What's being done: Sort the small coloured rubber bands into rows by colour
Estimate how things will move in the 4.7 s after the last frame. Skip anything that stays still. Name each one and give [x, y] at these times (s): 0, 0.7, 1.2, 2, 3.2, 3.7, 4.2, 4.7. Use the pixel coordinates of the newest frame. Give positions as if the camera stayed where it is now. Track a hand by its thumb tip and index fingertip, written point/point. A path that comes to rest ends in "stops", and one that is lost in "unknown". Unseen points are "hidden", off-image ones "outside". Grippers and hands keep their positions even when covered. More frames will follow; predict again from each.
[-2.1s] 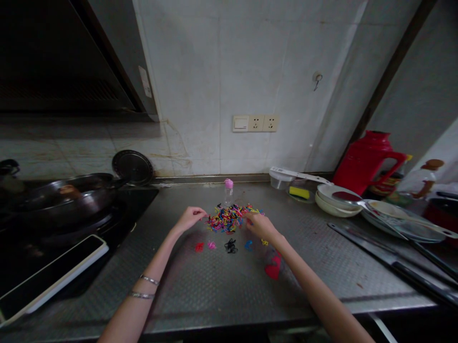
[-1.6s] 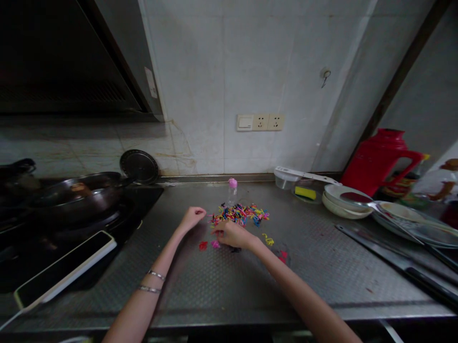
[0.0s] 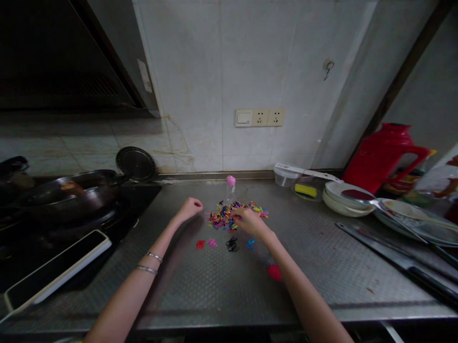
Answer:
pink rubber band: [203, 209] [212, 239] hidden hidden hidden hidden hidden hidden
pink rubber band: hidden hidden [228, 226] [213, 239] hidden hidden hidden hidden
left hand: [202, 208]/[204, 209] [210, 238]/[213, 241] [212, 228]/[214, 229] [201, 219]/[203, 222] [209, 227]/[209, 229] [205, 219]/[205, 218] [205, 221]/[206, 222] [210, 234]/[212, 237]
right hand: [237, 218]/[230, 218] [229, 229]/[230, 226] [230, 225]/[229, 226] [214, 238]/[214, 239] [227, 226]/[222, 225] [231, 221]/[228, 223] [239, 217]/[236, 217] [241, 225]/[236, 224]

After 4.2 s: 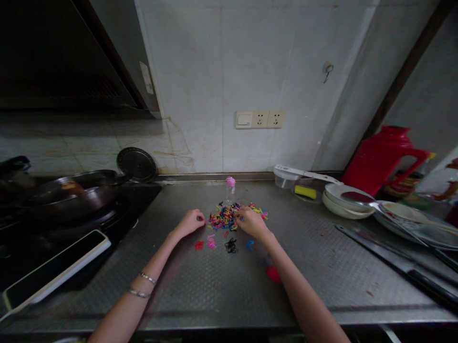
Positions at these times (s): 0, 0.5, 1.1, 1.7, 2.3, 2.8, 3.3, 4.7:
yellow rubber band: hidden hidden hidden [238, 222] [244, 215] [267, 237] hidden hidden
left hand: [204, 222]/[205, 223] [209, 235]/[211, 238] [204, 223]/[205, 228] [206, 223]/[207, 223] [205, 223]/[207, 223] [207, 228]/[210, 228] [208, 226]/[209, 229] [221, 205]/[219, 212]
right hand: [238, 218]/[236, 218] [240, 226]/[235, 226] [239, 224]/[236, 226] [239, 221]/[239, 224] [246, 216]/[245, 218] [271, 237]/[269, 239] [272, 232]/[270, 231] [274, 230]/[269, 229]

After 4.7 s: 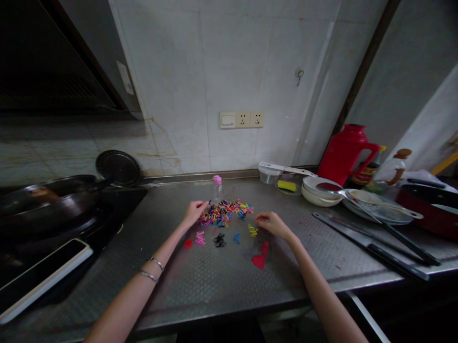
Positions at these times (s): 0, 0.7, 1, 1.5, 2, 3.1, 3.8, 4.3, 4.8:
yellow rubber band: hidden hidden [224, 222] [250, 217] hidden hidden hidden hidden hidden
left hand: [208, 203]/[207, 211] [198, 205]/[199, 213] [198, 206]/[199, 213] [198, 207]/[199, 213] [204, 220]/[204, 222] [214, 230]/[214, 232] [209, 229]/[212, 229] [191, 231]/[196, 226] [188, 225]/[192, 223]
right hand: [258, 222]/[255, 223] [231, 227]/[225, 225] [230, 225]/[224, 225] [255, 219]/[250, 219] [262, 221]/[257, 219] [265, 222]/[260, 219] stops

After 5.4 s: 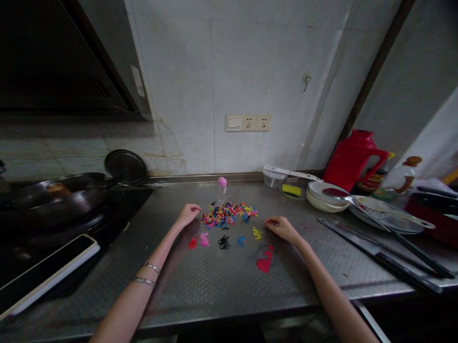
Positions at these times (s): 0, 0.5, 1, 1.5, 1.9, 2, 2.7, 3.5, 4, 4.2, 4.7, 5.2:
pink rubber band: hidden hidden hidden hidden hidden [235, 211] [204, 231] hidden hidden hidden hidden hidden
black rubber band: hidden hidden hidden hidden hidden hidden hidden [203, 216] [214, 224] [221, 230] [221, 237] hidden
black rubber band: hidden hidden hidden hidden hidden hidden hidden hidden [228, 223] [230, 226] [228, 226] [227, 236]
left hand: [198, 211]/[202, 210] [201, 214]/[205, 213] [200, 214]/[204, 213] [196, 212]/[200, 212] [197, 213]/[201, 212] [199, 214]/[203, 213] [203, 215]/[205, 216] [201, 213]/[202, 214] [214, 225]/[214, 225] [222, 232]/[222, 231] [221, 237]/[220, 237] [205, 222]/[205, 223]
right hand: [269, 226]/[264, 225] [256, 213]/[252, 209] [251, 214]/[249, 214] [251, 212]/[248, 212] [246, 211]/[243, 210] [238, 214]/[233, 212] [209, 234]/[202, 234] [226, 214]/[220, 212] [231, 226]/[228, 226] [233, 229]/[229, 228] [234, 227]/[230, 230] [232, 233]/[228, 236]

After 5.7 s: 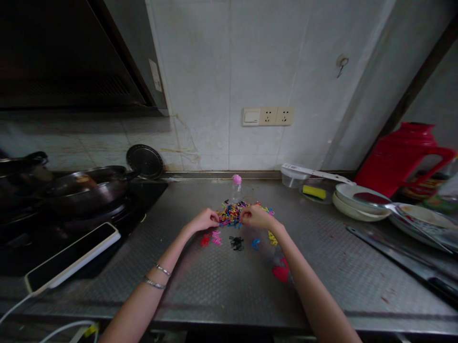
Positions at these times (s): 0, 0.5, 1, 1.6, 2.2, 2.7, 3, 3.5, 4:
blue rubber band: hidden [218, 214] [252, 233] hidden hidden hidden hidden hidden hidden
blue rubber band: hidden hidden hidden [250, 212] [257, 243] hidden hidden hidden hidden
blue rubber band: hidden hidden hidden hidden hidden hidden [234, 220] [254, 236] hidden
left hand: [220, 225]/[220, 226] [217, 213]/[218, 215] [252, 234]/[252, 235] [237, 215]/[237, 218] [229, 225]/[230, 226] [229, 224]/[230, 227] [233, 220]/[234, 224] [253, 237]/[253, 239] [240, 223]/[239, 228]
right hand: [246, 219]/[242, 222] [251, 214]/[246, 215] [257, 214]/[255, 215] [255, 214]/[250, 214] [264, 254]/[256, 242] [263, 243]/[255, 235] [272, 234]/[264, 229] [273, 228]/[269, 226] [266, 221]/[265, 222]

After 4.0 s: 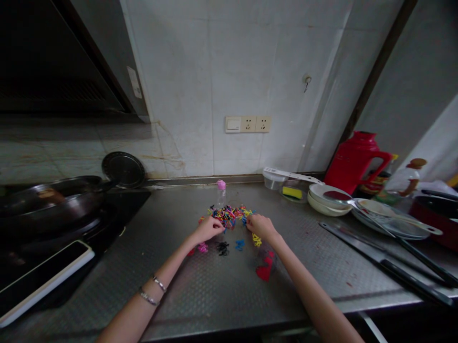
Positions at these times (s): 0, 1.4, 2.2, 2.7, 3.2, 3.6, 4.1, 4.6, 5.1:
blue rubber band: [248, 223] [241, 239] hidden hidden hidden hidden hidden hidden hidden
blue rubber band: hidden [225, 233] [236, 240] hidden hidden hidden hidden hidden hidden
black rubber band: hidden hidden hidden hidden hidden [234, 224] [222, 232] [222, 235] [219, 239]
pink rubber band: hidden hidden hidden hidden hidden hidden [205, 226] [205, 231] [197, 235]
left hand: [225, 229]/[224, 233] [226, 234]/[223, 233] [235, 241]/[235, 240] [227, 227]/[226, 229] [218, 220]/[219, 223] [210, 222]/[212, 224] [204, 227]/[207, 229] [203, 232]/[206, 233] [195, 234]/[198, 237]
right hand: [250, 224]/[250, 225] [247, 239]/[242, 241] [245, 227]/[248, 226] [249, 224]/[248, 223] [252, 225]/[248, 222] [240, 228]/[232, 227] [229, 234]/[221, 235] [228, 237]/[222, 237] [226, 238]/[219, 240]

